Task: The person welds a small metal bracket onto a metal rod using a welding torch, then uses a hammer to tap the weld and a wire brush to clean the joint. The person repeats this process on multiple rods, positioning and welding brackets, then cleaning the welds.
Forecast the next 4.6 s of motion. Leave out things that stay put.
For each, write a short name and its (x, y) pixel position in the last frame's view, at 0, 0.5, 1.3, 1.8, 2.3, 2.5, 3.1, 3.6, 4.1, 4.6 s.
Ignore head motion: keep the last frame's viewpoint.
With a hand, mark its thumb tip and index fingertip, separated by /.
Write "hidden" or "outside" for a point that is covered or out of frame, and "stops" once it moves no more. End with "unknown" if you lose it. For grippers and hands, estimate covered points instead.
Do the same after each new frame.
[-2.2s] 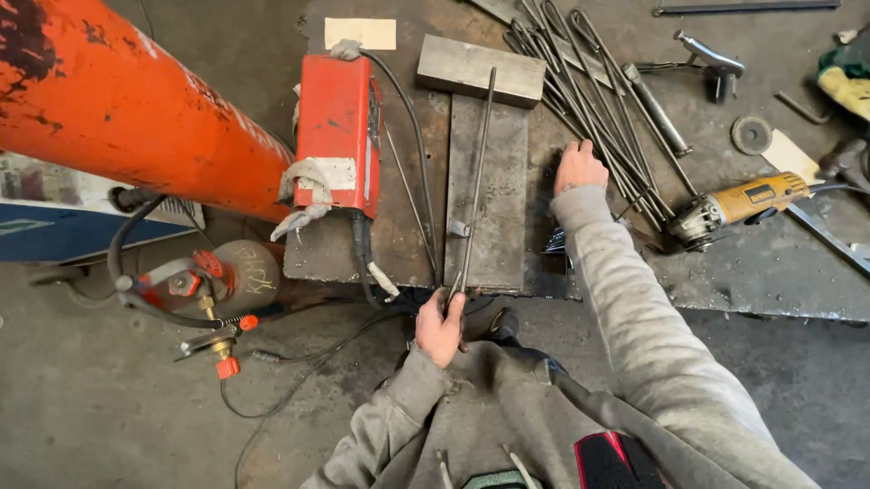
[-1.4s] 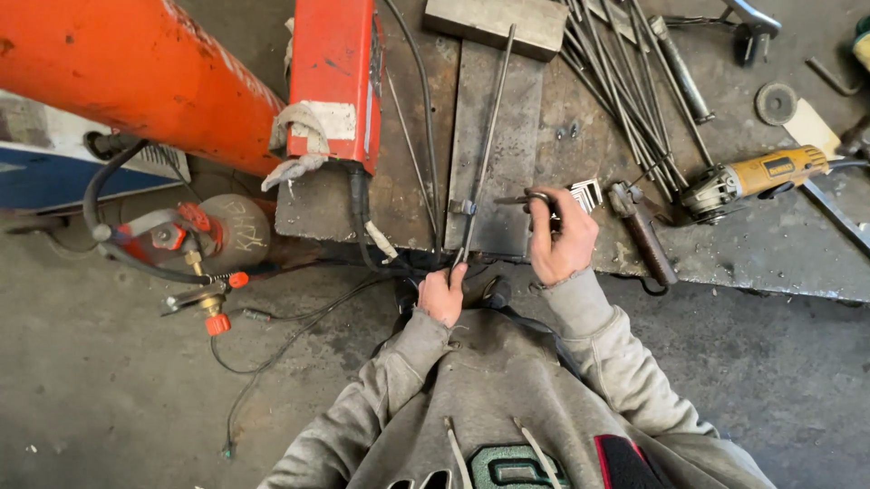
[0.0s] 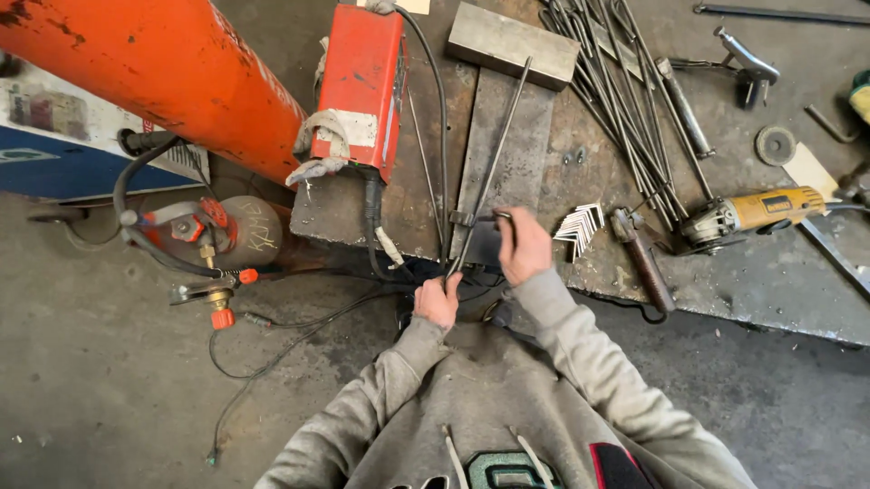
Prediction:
steel eye bolt: (492, 216) (506, 214) (506, 218) (490, 215) (505, 215) (493, 215) (489, 223) (482, 220) (472, 234) (477, 249)
right hand: (503, 220)/(501, 211) (516, 218)/(514, 209) (517, 224)/(514, 214) (502, 217)/(499, 210) (514, 220)/(512, 211) (502, 217)/(502, 212) (501, 226)/(501, 220) (494, 222)/(492, 214) (491, 258)/(476, 239) (495, 281)/(475, 257)

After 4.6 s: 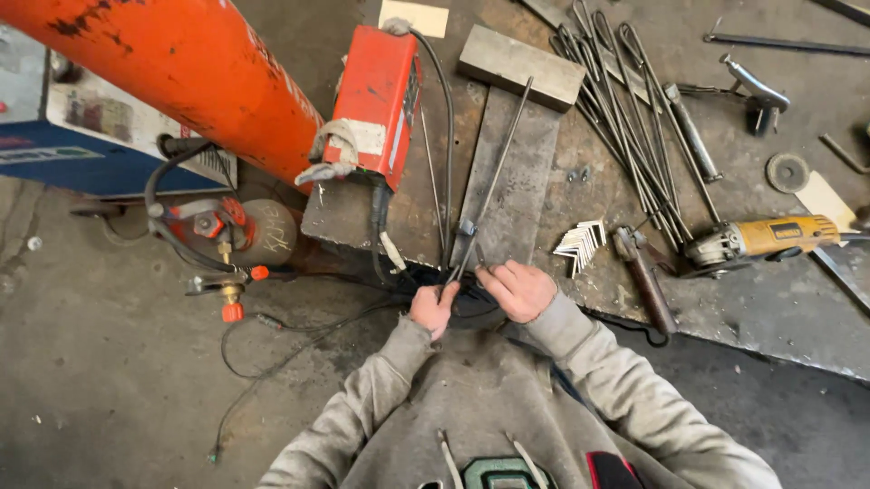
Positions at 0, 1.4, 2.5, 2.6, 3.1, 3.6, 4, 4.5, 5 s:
looped metal rod with small bracket: (492, 183) (497, 192) (513, 191) (522, 180) (567, 154) (558, 153) (565, 156) (522, 186) (484, 193)
steel eye bolt: (481, 258) (498, 259) (564, 287) (566, 295) (598, 307) (581, 313) (552, 258) (568, 322) (548, 297)
left hand: (454, 281)/(451, 298) (459, 282)/(450, 300) (431, 299)/(420, 324) (425, 309)/(414, 339) (433, 317)/(420, 345) (435, 319)/(440, 318) (437, 320)/(439, 319) (413, 263)/(418, 224) (435, 274)/(421, 251)
right hand: (498, 290)/(479, 265) (513, 293)/(500, 266) (585, 308)/(572, 288) (584, 306)/(575, 293) (624, 327)/(621, 315) (611, 339)/(615, 312) (579, 311)/(572, 278) (589, 333)/(587, 322) (566, 304)/(561, 290)

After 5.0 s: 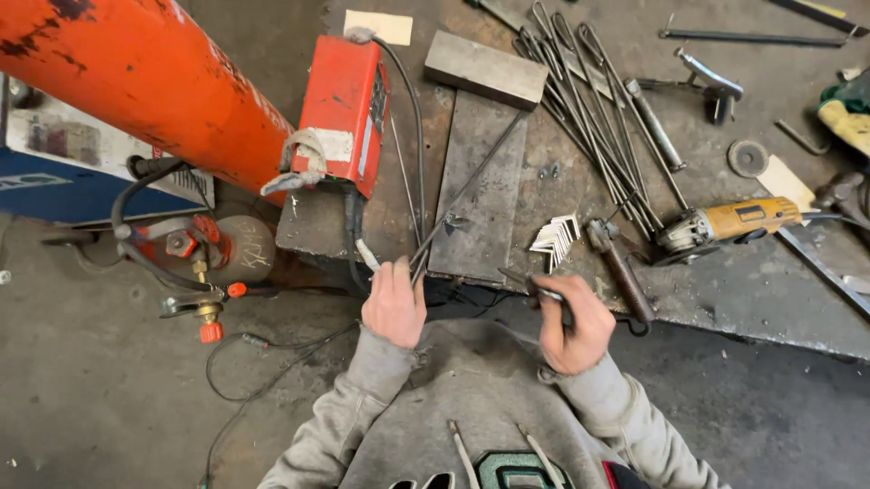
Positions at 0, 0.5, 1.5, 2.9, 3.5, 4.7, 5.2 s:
steel eye bolt: (530, 285) (512, 229) (500, 230) (496, 220) (473, 227) (485, 217) (494, 211)
left hand: (421, 276)/(405, 254) (429, 280)/(422, 276) stops
right hand: (548, 291)/(542, 277) (530, 232)/(524, 221) (516, 234)/(507, 223) (508, 222)/(502, 215) (483, 230)/(480, 221) (499, 214)/(496, 209) (510, 210)/(503, 205)

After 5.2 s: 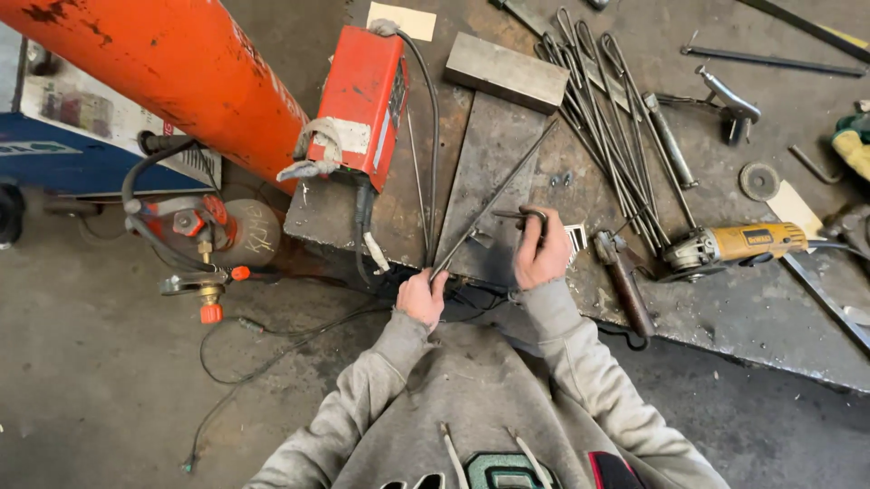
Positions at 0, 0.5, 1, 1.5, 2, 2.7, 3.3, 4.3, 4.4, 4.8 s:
steel eye bolt: (518, 215) (515, 219) (500, 223) (506, 220) (515, 212) (512, 209) (511, 207) (494, 235) (492, 240) (487, 245)
right hand: (535, 216)/(527, 210) (526, 222)/(521, 214) (510, 224)/(510, 221) (515, 220)/(514, 219) (522, 211)/(521, 211) (527, 204)/(529, 210) (510, 213)/(514, 210) (492, 239)/(493, 227) (490, 245)/(491, 233) (492, 250)/(491, 237)

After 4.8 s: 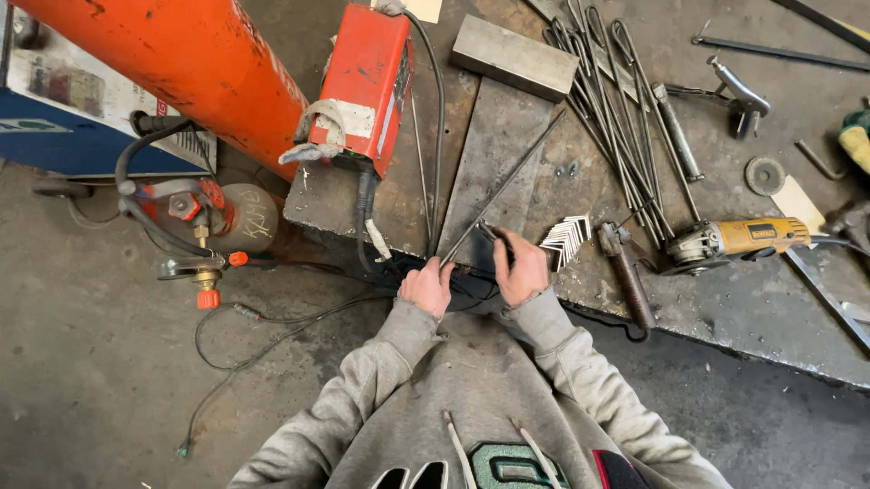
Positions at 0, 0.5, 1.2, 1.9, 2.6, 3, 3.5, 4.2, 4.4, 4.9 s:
looped metal rod with small bracket: (498, 193) (500, 191) (501, 187) (500, 186) (492, 192) (501, 184) (509, 171) (507, 168) (509, 164) (504, 161)
steel eye bolt: (492, 235) (493, 235) (491, 239) (491, 240) (539, 217) (552, 182) stops
welding electrode holder (torch): (625, 274) (625, 274) (625, 274) (625, 274) (625, 274) (636, 266) (657, 282) (556, 305) (561, 300) (568, 293)
left hand: (452, 264)/(439, 263) (454, 265)/(440, 266) (453, 266)/(442, 269) (452, 266)/(442, 271) (445, 265)/(442, 275) (442, 269)/(440, 285) (470, 256)/(461, 265) (476, 261)/(465, 266) (482, 266)/(463, 250) (464, 260)/(439, 244)
right hand: (499, 240)/(498, 228) (501, 242)/(501, 230) (495, 250)/(495, 239) (490, 253)/(490, 239) (526, 234)/(555, 204) (613, 283)/(661, 270) (644, 303)/(662, 289) (557, 317)/(563, 289) (556, 314)/(563, 295) (561, 308)/(572, 296)

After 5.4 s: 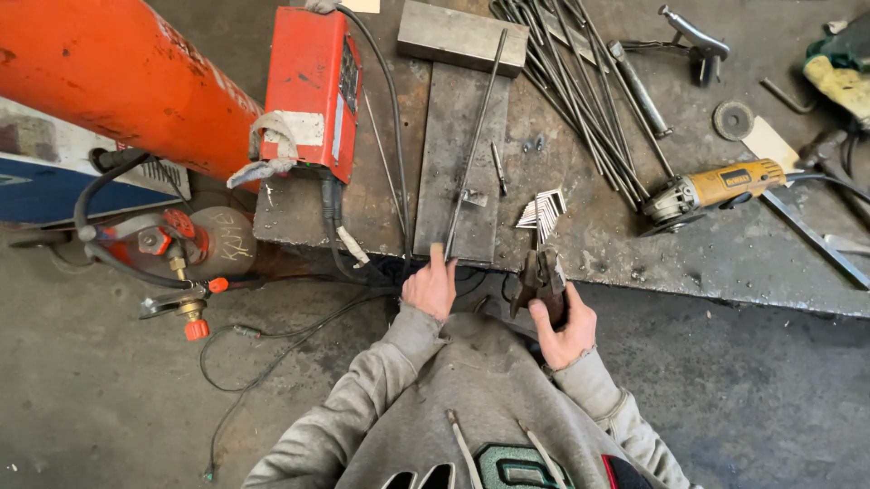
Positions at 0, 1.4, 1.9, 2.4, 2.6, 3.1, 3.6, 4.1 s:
looped metal rod with small bracket: (473, 149) (491, 169) (478, 153) (464, 163) (469, 162) (474, 159) (474, 151) (485, 162)
welding electrode holder (torch): (545, 285) (539, 285) (541, 285) (535, 275) (528, 270) (515, 283) (519, 283) (524, 285)
left hand: (453, 262)/(437, 246) (445, 264)/(442, 265) (441, 262)/(445, 268) (434, 267)/(443, 282) (447, 267)/(450, 276) (452, 267)/(447, 266) (451, 268)/(451, 280) (447, 274)/(442, 265)
right hand: (533, 300)/(547, 290) (522, 300)/(537, 273) (524, 301)/(539, 279) (519, 291)/(530, 276) (515, 287)/(524, 274) (502, 295)/(515, 282) (506, 295)/(518, 281) (508, 292)/(525, 285)

